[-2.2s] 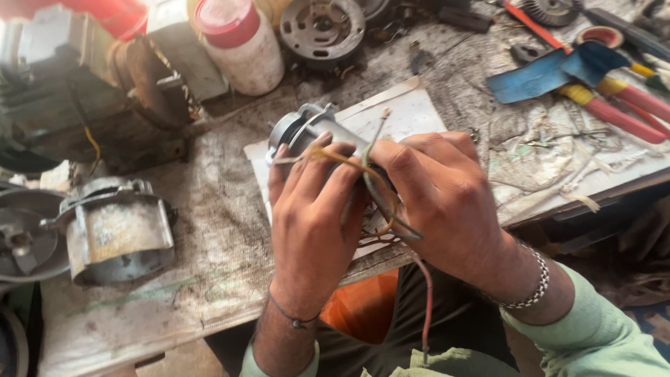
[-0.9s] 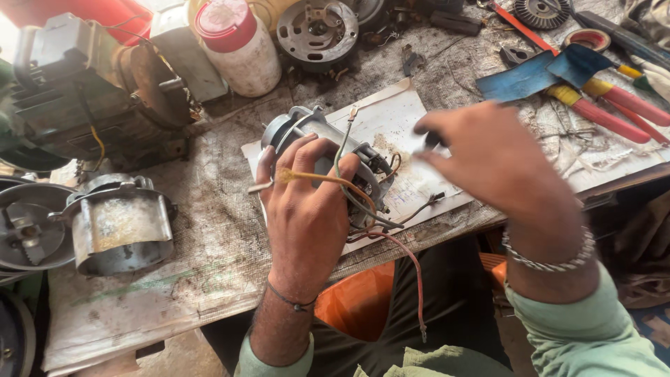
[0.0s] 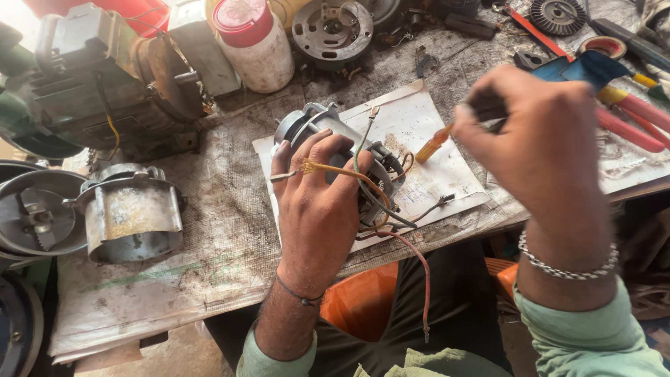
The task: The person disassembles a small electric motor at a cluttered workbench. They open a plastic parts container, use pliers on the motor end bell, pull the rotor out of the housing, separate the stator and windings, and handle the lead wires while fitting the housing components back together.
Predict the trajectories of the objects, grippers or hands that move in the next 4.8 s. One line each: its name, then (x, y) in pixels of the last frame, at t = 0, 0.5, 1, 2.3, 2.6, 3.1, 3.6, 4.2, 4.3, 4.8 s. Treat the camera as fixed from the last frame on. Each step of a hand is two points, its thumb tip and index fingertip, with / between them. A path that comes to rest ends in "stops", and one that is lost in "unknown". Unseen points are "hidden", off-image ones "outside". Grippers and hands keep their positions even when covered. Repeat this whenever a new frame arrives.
orange-handled screwdriver: (444, 134) (431, 109) (413, 181) (408, 186) (408, 186) (400, 188) (402, 187) (405, 192) stops
left hand: (361, 169)/(367, 155) (359, 172)/(368, 151) (359, 173)/(366, 148) (355, 173)/(352, 140) (358, 175)/(356, 142) (359, 176)/(356, 149) (359, 175)/(358, 145) (358, 176)/(357, 147) (358, 176)/(357, 148) (362, 172)/(347, 137)
right hand: (453, 105)/(468, 104) (424, 131)/(421, 104) (421, 203)/(410, 172) (415, 207)/(407, 174) (414, 206)/(406, 176) (405, 208)/(401, 174) (403, 201)/(406, 182) (400, 206)/(402, 180) (403, 218)/(400, 176) (404, 213)/(402, 178)

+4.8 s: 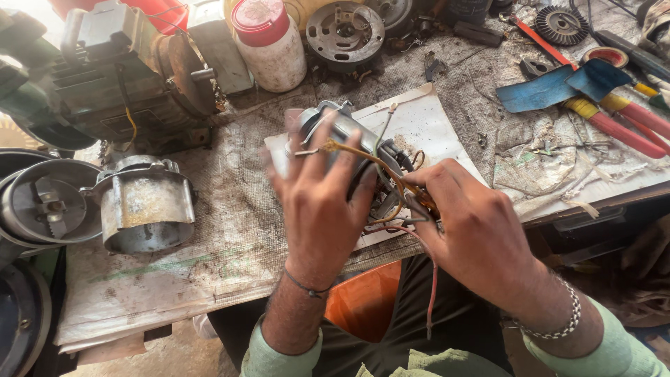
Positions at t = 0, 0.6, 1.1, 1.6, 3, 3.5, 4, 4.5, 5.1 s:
orange-handled screwdriver: (416, 192) (412, 186) (414, 183) (418, 183) (424, 180) (428, 185) (432, 183) (426, 178) (432, 179)
left hand: (372, 171)/(359, 135) (369, 172)/(356, 131) (373, 170)/(369, 133) (373, 172)/(373, 133) stops
right hand: (413, 211)/(412, 177) (421, 204)/(417, 177) (425, 201)/(422, 176) (428, 193)/(421, 169) (427, 197)/(422, 171) (424, 200)/(430, 178) (418, 193)/(431, 163) (419, 184)/(414, 160) (421, 189)/(424, 152)

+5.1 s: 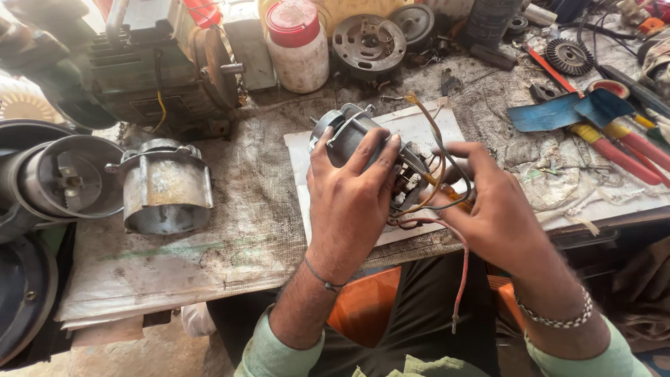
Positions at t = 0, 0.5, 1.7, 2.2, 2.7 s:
left hand: (394, 172)/(396, 138) (390, 176)/(344, 111) (390, 176)/(346, 128) (390, 174)/(349, 135) (389, 173)/(351, 140)
right hand: (432, 196)/(437, 161) (440, 189)/(431, 163) (430, 197)/(447, 178) (432, 199)/(443, 175) (423, 204)/(437, 178)

